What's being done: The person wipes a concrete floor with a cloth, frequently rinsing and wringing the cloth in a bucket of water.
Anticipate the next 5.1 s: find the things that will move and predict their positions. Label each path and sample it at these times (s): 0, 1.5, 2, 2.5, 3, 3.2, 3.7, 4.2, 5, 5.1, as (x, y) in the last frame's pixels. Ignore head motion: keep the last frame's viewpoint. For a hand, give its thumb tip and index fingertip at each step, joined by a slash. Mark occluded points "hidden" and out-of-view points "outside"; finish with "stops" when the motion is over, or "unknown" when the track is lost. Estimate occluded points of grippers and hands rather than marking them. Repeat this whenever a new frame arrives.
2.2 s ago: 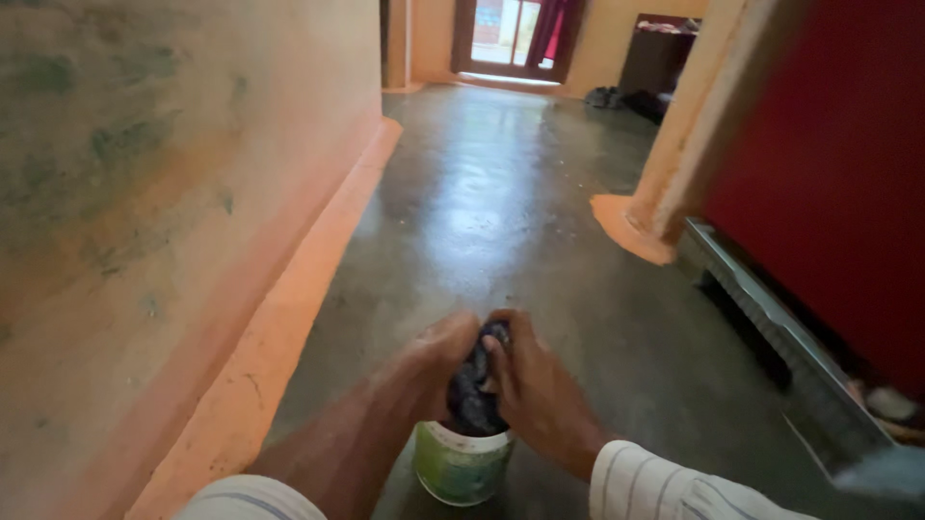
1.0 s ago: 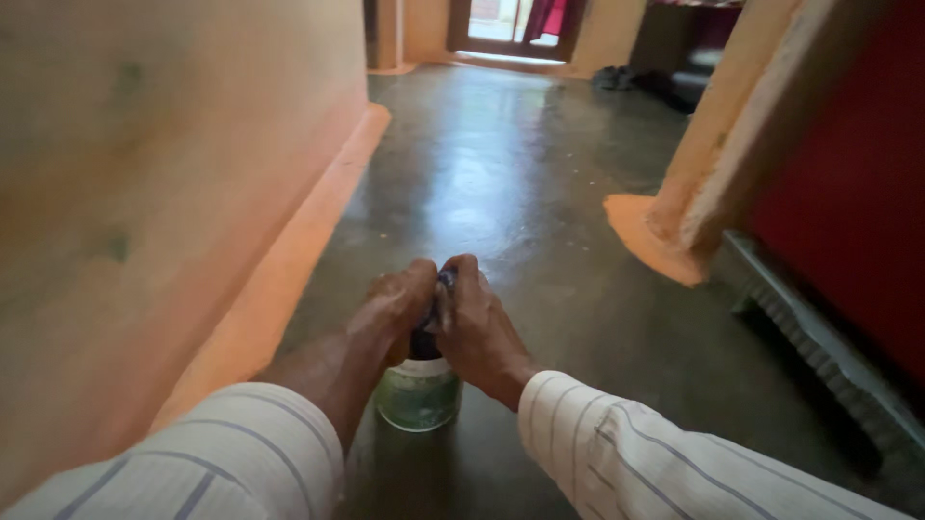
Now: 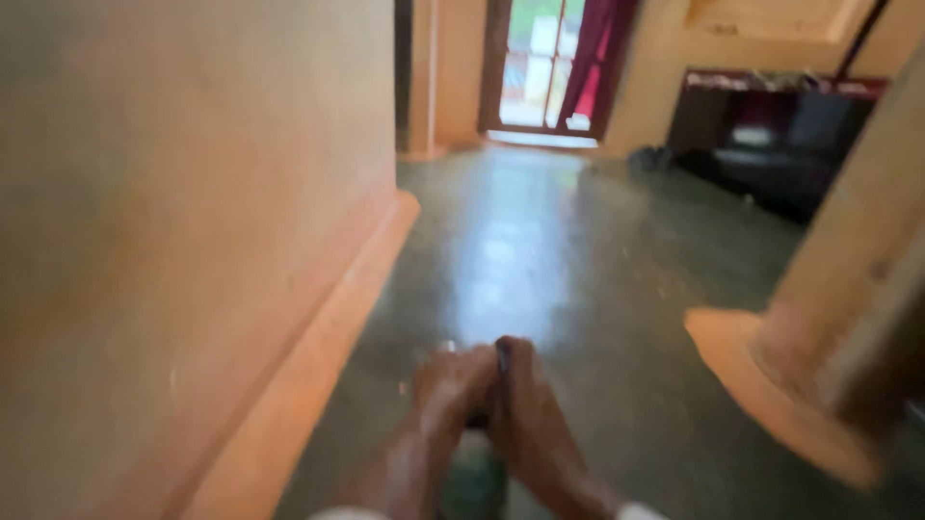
navy, beige and maroon striped cloth: (496, 383) (502, 258) (547, 199) (625, 252) (610, 296) (614, 287) (520, 228) (482, 230) stops
left hand: (478, 342)/(464, 363) (491, 227)/(477, 241) (518, 173)/(561, 187) (586, 224)/(632, 245) (582, 254)/(617, 277) (570, 244)/(609, 267) (497, 209)/(535, 229) (462, 225)/(484, 241) stops
right hand: (491, 370)/(498, 351) (515, 230)/(520, 227) (582, 152)/(572, 152) (622, 222)/(615, 210) (629, 225)/(616, 248) (644, 238)/(620, 250) (514, 195)/(519, 204) (469, 215)/(473, 231) stops

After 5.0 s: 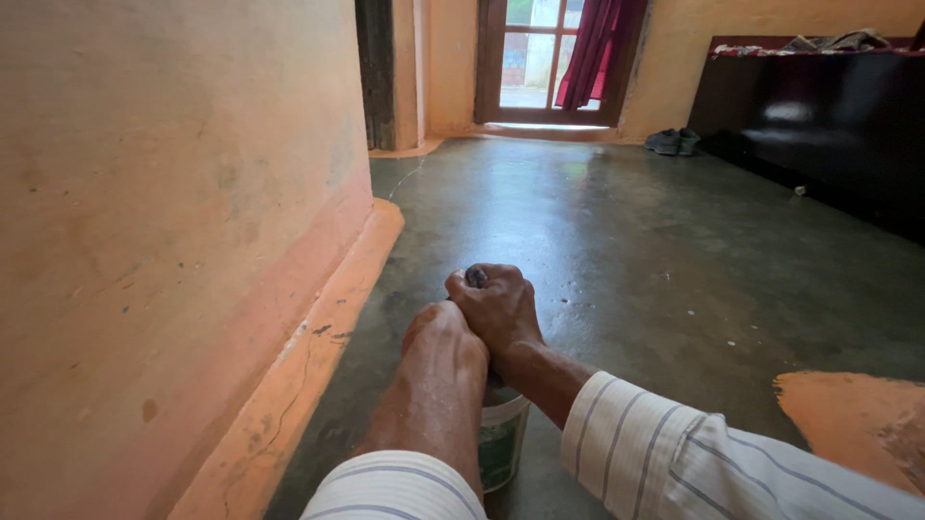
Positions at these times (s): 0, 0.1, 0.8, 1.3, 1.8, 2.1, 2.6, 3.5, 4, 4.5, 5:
navy, beige and maroon striped cloth: (476, 282) (479, 283) (603, 331) (776, 483) (664, 489) outside outside outside outside outside outside
left hand: (448, 292)/(475, 301) (451, 294)/(478, 301) (572, 286)/(581, 295) (791, 462)/(719, 395) outside/(569, 479) outside/(645, 517) outside (603, 476)/(595, 465) (630, 479)/(601, 413) (670, 457)/(692, 468) outside/(590, 433)
right hand: (457, 274)/(464, 303) (457, 272)/(463, 301) (622, 289)/(591, 266) (744, 350)/(718, 317) (659, 402)/(644, 378) (672, 487)/outside (740, 462)/(712, 506) (802, 469)/(740, 471) (808, 508)/(744, 457) (744, 491)/(726, 480) (844, 328)/(805, 361)

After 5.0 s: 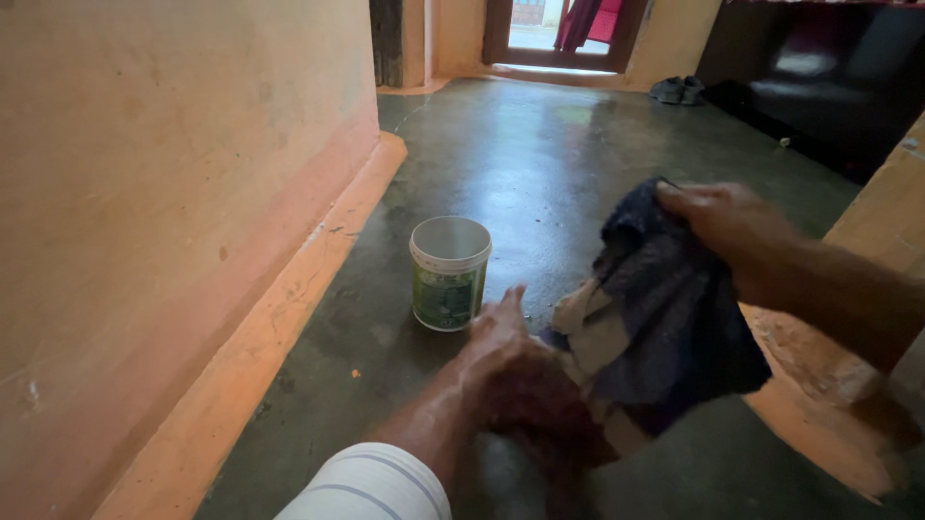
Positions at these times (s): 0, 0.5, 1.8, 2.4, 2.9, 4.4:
navy, beige and maroon striped cloth: (643, 332) (626, 347) (605, 358) (600, 351) (615, 376) (602, 354)
left hand: (564, 353)/(522, 281) (603, 276)/(628, 300) (502, 297)/(506, 266) (497, 317)/(522, 261) (513, 281)/(520, 274) (576, 367)/(586, 338)
right hand: (665, 190)/(648, 217) (704, 250)/(675, 293) (725, 291)/(705, 288) (742, 285)/(724, 290) (739, 306)/(709, 298) (626, 367)/(620, 342)

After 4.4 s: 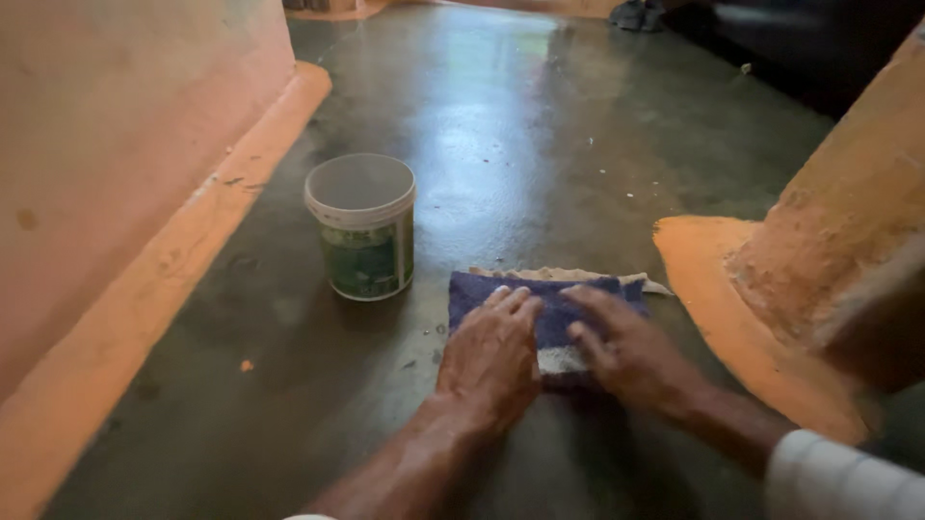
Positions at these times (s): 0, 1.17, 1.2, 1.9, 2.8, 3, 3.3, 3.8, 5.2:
navy, beige and maroon striped cloth: (549, 318) (514, 256) (511, 256) (367, 264) (354, 256) (415, 237) (493, 223) (564, 202) (635, 316)
white plastic bucket with green label: (363, 227) (363, 227) (363, 227) (176, 237) (102, 248) stops
left hand: (517, 338)/(529, 301) (490, 269)/(486, 232) (485, 269)/(480, 232) (340, 284)/(333, 244) (335, 283)/(326, 243) (397, 260)/(392, 225) (479, 240)/(474, 208) (553, 219)/(552, 191) (613, 356)/(610, 302)
right hand: (578, 331)/(571, 300) (504, 278)/(506, 241) (499, 278)/(500, 241) (356, 291)/(357, 251) (347, 273)/(340, 236) (410, 254)/(406, 220) (487, 236)/(486, 207) (561, 215)/(559, 190) (622, 341)/(624, 296)

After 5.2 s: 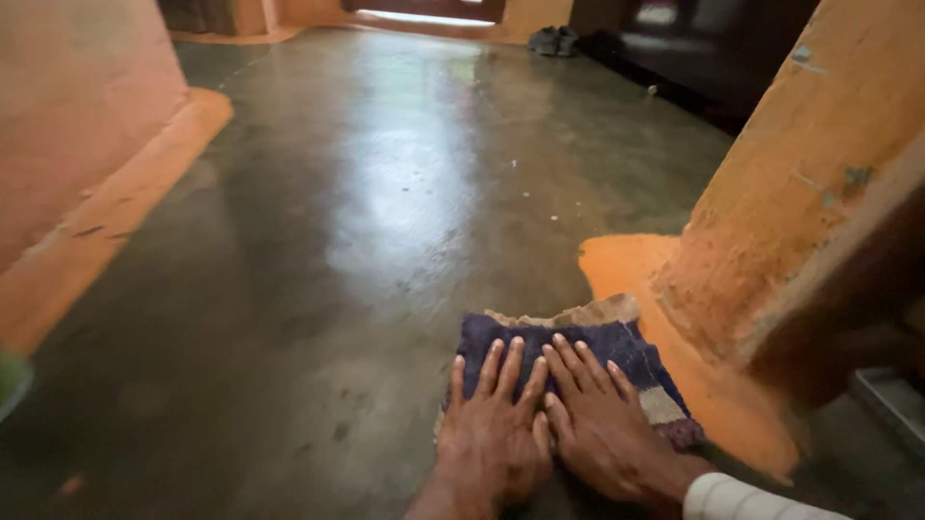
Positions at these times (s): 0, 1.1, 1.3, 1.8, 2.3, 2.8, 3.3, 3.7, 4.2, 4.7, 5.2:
navy, beige and maroon striped cloth: (564, 368) (518, 309) (492, 323) (441, 318) (426, 296) (407, 295) (317, 329) (231, 364) (167, 421) (266, 338) (416, 318)
left hand: (544, 420)/(536, 356) (498, 323)/(484, 279) (467, 342)/(454, 296) (416, 335)/(391, 284) (421, 286)/(396, 259) (403, 297)/(381, 263) (302, 332)/(279, 294) (207, 377)/(183, 331) (148, 436)/(117, 381) (264, 338)/(236, 297) (419, 324)/(403, 282)
right hand: (553, 397)/(552, 344) (512, 326)/(500, 283) (488, 337)/(476, 295) (440, 320)/(419, 283) (440, 285)/(422, 263) (422, 297)/(404, 262) (331, 331)/(310, 291) (244, 369)/(223, 322) (187, 415)/(159, 368) (287, 331)/(263, 295) (432, 322)/(419, 282)

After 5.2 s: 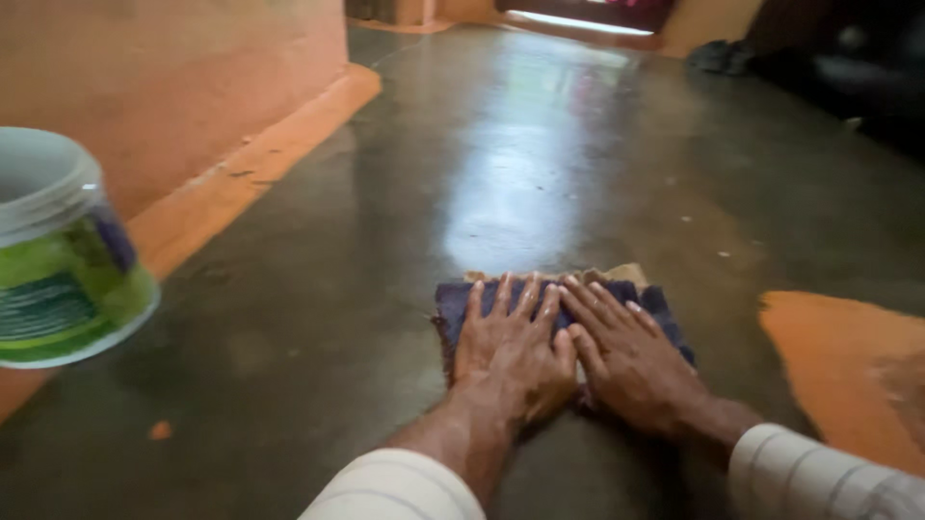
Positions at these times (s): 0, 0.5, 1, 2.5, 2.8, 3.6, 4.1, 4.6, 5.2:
navy, beige and maroon striped cloth: (556, 325) (658, 450) (672, 363) (498, 516) (483, 464) (414, 397) (210, 482) outside outside
left hand: (563, 333)/(549, 280) (669, 476)/(647, 387) (682, 372)/(662, 311) outside/(499, 459) (507, 484)/(486, 381) (402, 414)/(416, 331) outside/(210, 403) outside/(155, 502) outside/(605, 488)
right hand: (575, 335)/(565, 284) (683, 495)/(676, 412) (691, 375)/(677, 317) outside/(517, 461) (517, 474)/(508, 381) (443, 411)/(466, 344) (226, 497)/(269, 399) outside/(216, 501) outside/(636, 509)

